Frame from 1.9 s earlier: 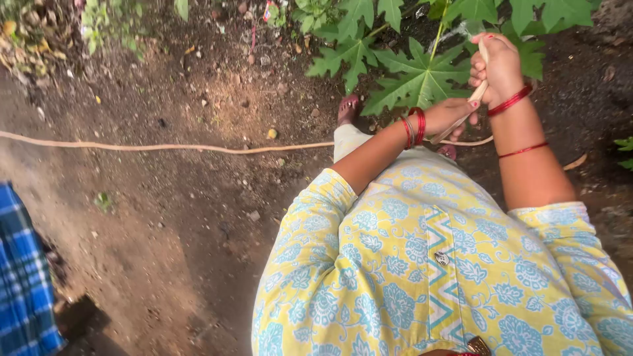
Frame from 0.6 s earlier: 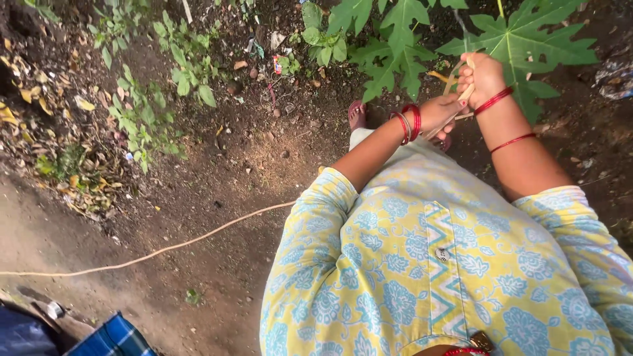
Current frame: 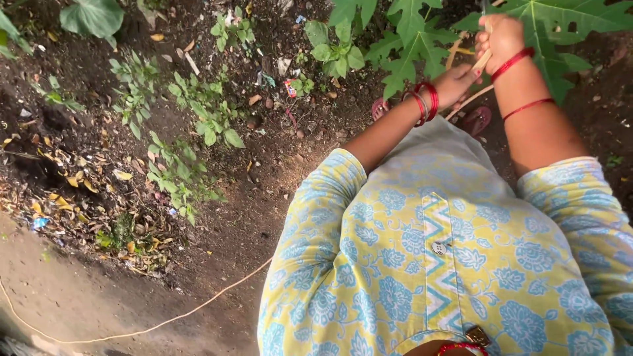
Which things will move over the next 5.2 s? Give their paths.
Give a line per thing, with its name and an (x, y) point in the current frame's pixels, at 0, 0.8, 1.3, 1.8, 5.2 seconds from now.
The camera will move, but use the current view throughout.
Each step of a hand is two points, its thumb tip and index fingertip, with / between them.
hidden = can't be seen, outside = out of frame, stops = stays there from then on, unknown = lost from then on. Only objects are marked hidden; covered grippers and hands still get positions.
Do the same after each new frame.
beige garden hose: (483, 61) (495, 33) (499, 26) (486, 26) outside
left hand: (479, 72)/(479, 82) (495, 46)/(500, 57) (497, 39)/(503, 51) (480, 37)/(485, 52) outside
right hand: (488, 19)/(483, 21) outside outside outside outside

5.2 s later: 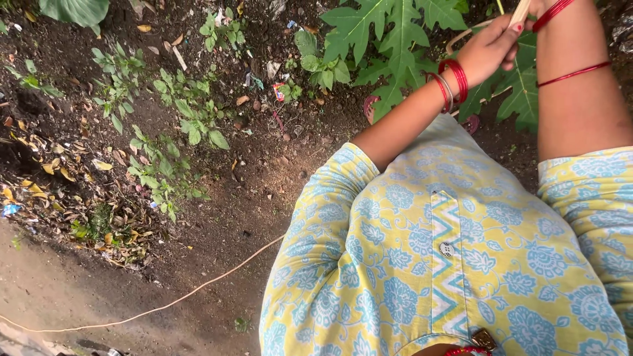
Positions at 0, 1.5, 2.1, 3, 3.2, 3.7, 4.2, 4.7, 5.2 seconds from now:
beige garden hose: (520, 14) (514, 38) (518, 40) (515, 50) stops
left hand: (520, 27)/(533, 25) (514, 50)/(520, 59) (519, 53)/(526, 60) (516, 61)/(521, 70) stops
right hand: outside outside outside/(518, 8) outside/(511, 8) outside/(507, 11) outside/(503, 10) outside/(515, 11) outside/(513, 8) outside/(507, 11)

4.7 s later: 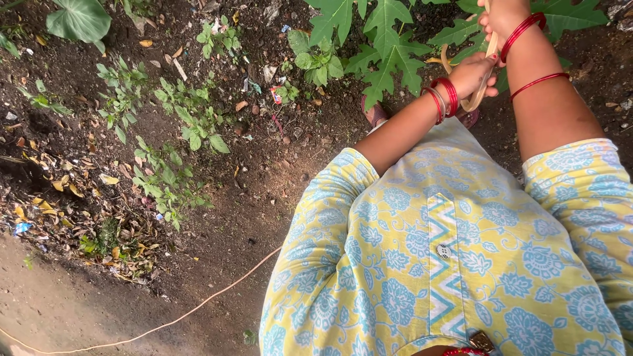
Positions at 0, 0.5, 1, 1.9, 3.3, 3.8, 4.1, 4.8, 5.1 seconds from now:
right hand: outside/(482, 8) outside/(477, 11) outside/(472, 10) outside/(470, 8) outside/(478, 3) outside/(476, 6) outside/(474, 7) outside/(467, 8) outside/(468, 6)

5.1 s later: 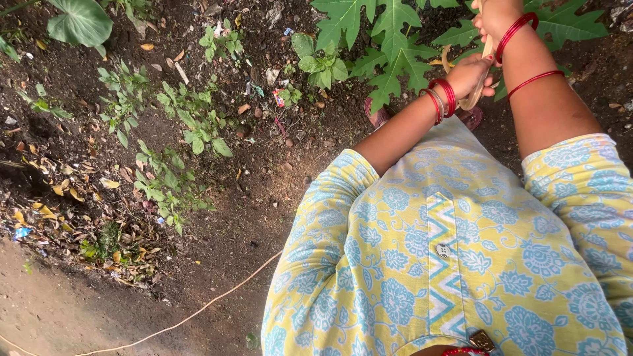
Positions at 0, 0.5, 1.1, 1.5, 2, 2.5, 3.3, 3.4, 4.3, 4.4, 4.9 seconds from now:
beige garden hose: (488, 47) (489, 48) (488, 44) (486, 40) (482, 41) (483, 39) (482, 36) (481, 36) (478, 34) stops
left hand: (492, 56)/(498, 65) (492, 57)/(498, 65) (492, 52)/(496, 65) (487, 44)/(495, 57) (485, 45)/(487, 59) (486, 44)/(491, 57) (483, 40)/(490, 53) (483, 39)/(489, 52) (479, 39)/(487, 49) stops
right hand: outside/(477, 9) outside/(479, 12) outside/(478, 4) outside/(475, 3) outside/(472, 3) outside/(474, 4) outside outside outside stops

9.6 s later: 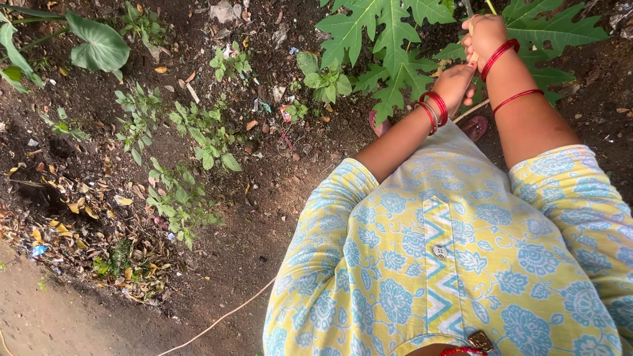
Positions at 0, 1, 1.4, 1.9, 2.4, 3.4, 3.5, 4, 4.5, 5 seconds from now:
right hand: (476, 17)/(465, 27) (485, 13)/(472, 23) (486, 13)/(472, 22) (484, 13)/(470, 22) (486, 15)/(471, 25) (466, 24)/(460, 32) (467, 22)/(461, 31) (479, 10)/(469, 23) (485, 13)/(484, 28) (482, 23)/(474, 35)

